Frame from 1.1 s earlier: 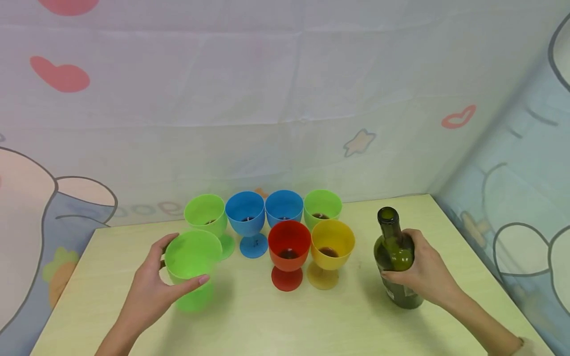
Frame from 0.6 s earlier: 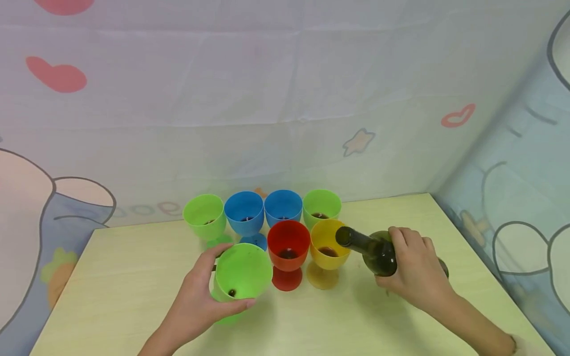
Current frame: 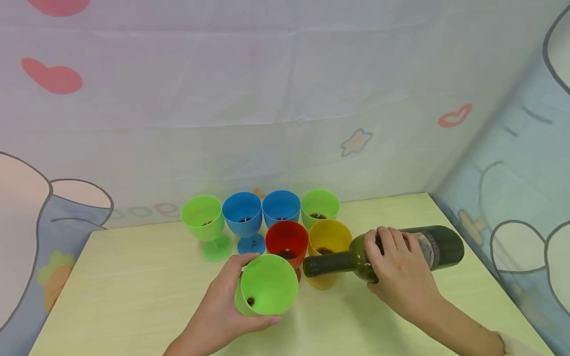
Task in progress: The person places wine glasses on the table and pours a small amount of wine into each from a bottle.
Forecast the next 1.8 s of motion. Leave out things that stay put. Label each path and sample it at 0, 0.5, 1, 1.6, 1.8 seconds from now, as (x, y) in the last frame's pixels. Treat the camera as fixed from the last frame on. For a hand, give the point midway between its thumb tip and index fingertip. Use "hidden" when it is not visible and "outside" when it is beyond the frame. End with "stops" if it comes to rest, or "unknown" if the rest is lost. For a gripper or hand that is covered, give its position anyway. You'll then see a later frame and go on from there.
green plastic goblet: (266, 287) (277, 289) (277, 288) (278, 289) hidden
dark green wine bottle: (392, 254) (393, 249) (395, 244) (400, 237) hidden
left hand: (271, 277) (281, 281) stops
right hand: (364, 252) (360, 245) (359, 241) (362, 239) unknown

